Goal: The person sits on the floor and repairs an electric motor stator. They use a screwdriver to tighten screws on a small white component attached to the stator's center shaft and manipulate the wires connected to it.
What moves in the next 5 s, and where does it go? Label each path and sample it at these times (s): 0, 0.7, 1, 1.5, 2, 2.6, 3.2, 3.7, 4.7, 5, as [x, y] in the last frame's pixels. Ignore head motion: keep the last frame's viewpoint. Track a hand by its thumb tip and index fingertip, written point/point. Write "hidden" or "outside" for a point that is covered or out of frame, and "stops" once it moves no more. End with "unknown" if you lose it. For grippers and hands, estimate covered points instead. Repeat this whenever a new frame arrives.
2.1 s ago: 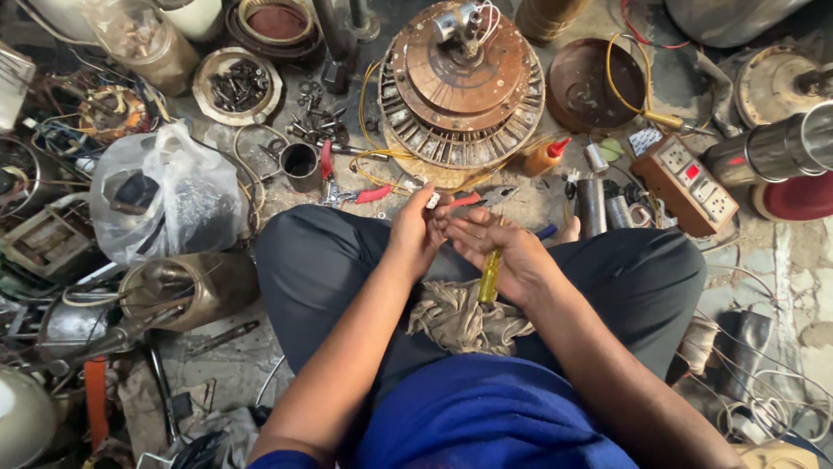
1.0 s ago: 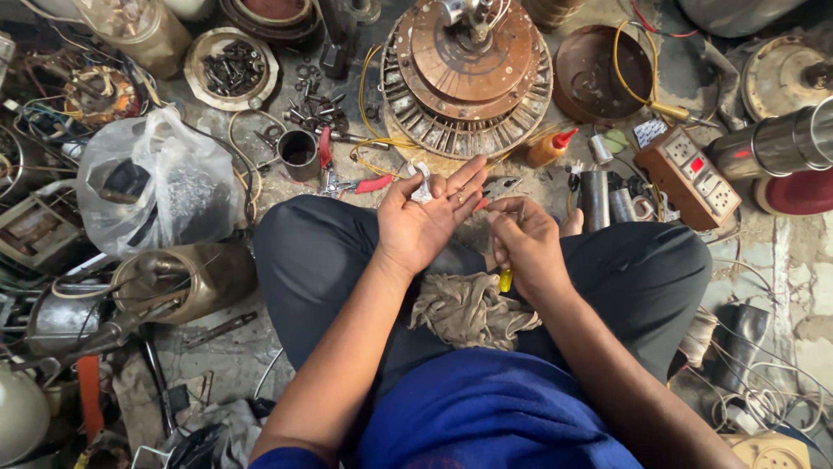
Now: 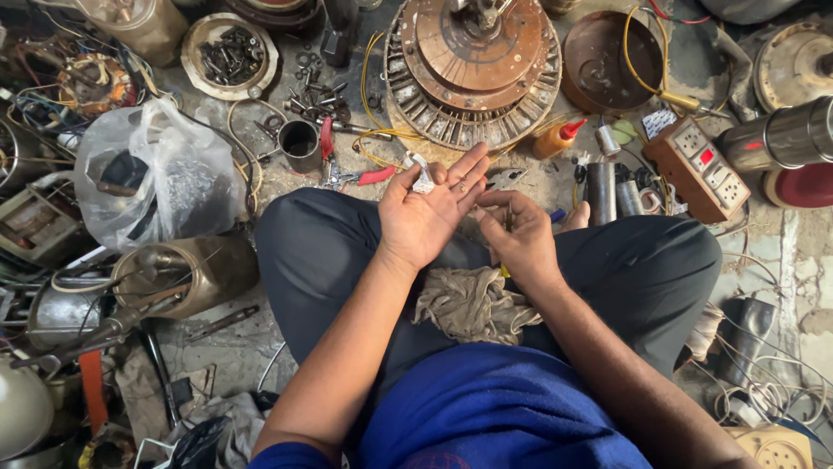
yellow-handled screwdriver: [504, 270] hidden hidden hidden hidden hidden hidden hidden [524, 149] [516, 136]
small white bracket: [420, 175] [426, 179] [423, 176] [422, 176] [428, 178] [431, 180] [464, 246] [484, 223] [530, 173] [530, 173]
small metal screw: [458, 185] [464, 189] [494, 197] [506, 201] hidden hidden [493, 151] [473, 102] [473, 36] [470, 35]
left hand: [416, 164]/[438, 181] [421, 165]/[443, 182] [417, 160]/[435, 174] [418, 160]/[441, 177] [423, 162]/[445, 175] [460, 186]/[471, 206] [448, 273]/[419, 256] [468, 112]/[462, 106] [470, 44]/[462, 38] [466, 37]/[454, 33]
right hand: [480, 215]/[480, 203] [468, 201]/[473, 194] [494, 205]/[499, 200] [506, 210]/[514, 209] [505, 213]/[512, 213] [537, 181]/[543, 182] [498, 154]/[503, 147] [480, 113]/[482, 106] [499, 94]/[491, 74] [491, 74]/[483, 54]

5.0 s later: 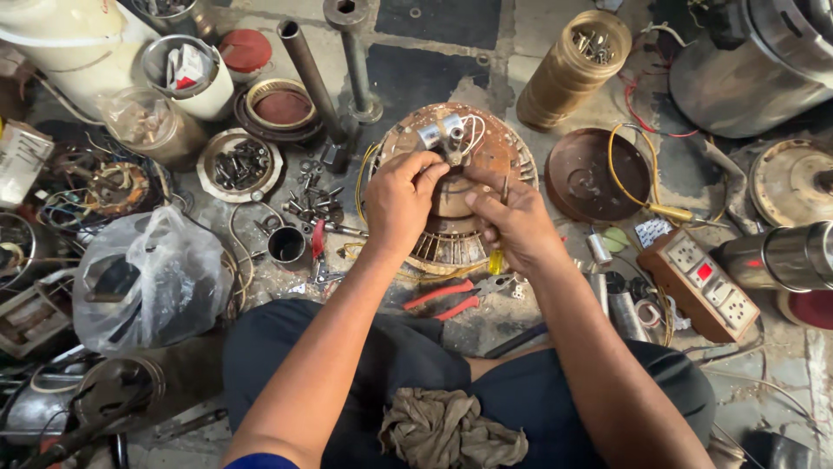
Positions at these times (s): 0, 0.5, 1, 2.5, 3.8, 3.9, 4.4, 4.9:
yellow-handled screwdriver: [497, 253] [494, 250] [493, 253] [502, 253] [504, 267] [521, 287] [515, 280] [500, 270]
copper-brown fan motor with shaft: [458, 167] [458, 167] [458, 166] [465, 165] [463, 164] [461, 165] [451, 165] [439, 165]
left hand: [445, 165]/[434, 161] [440, 167]/[434, 160] [441, 168]/[435, 162] [464, 160]/[455, 158] [430, 163]/[428, 160] [391, 159]/[399, 163] [378, 91]/[397, 109] [448, 119]/[406, 125]
right hand: [471, 196]/[466, 174] [469, 195]/[468, 167] [471, 196]/[469, 168] [483, 194]/[488, 160] [497, 202]/[490, 183] [519, 220]/[511, 207] [491, 202]/[501, 229] [471, 193]/[478, 226]

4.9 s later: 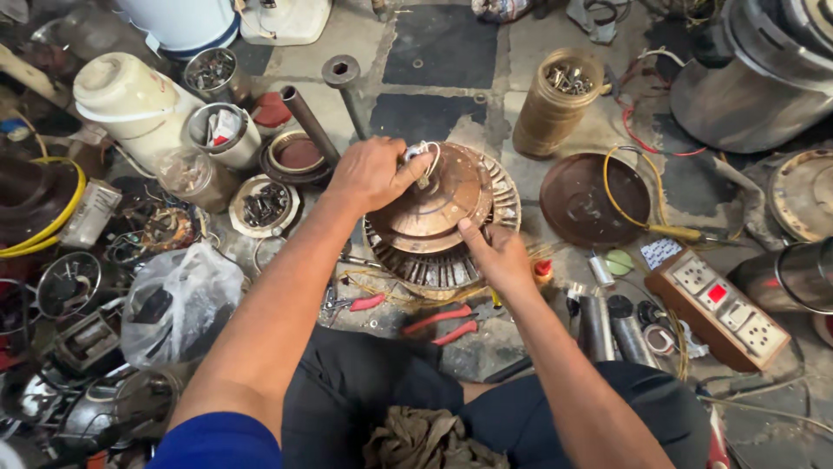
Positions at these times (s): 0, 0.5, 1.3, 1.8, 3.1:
yellow-handled screwdriver: [496, 296] [511, 277] [493, 280] [484, 281] [509, 251]
copper-brown fan motor with shaft: [429, 198] [437, 208] [439, 181] stops
left hand: [430, 157]/[399, 164] [434, 159]/[409, 175] [429, 110]/[413, 138] [424, 105]/[404, 134] [429, 103]/[407, 133]
right hand: [463, 223]/[474, 254] [520, 196]/[516, 214] [455, 217]/[473, 218] [473, 209]/[472, 220] [516, 199]/[513, 205]

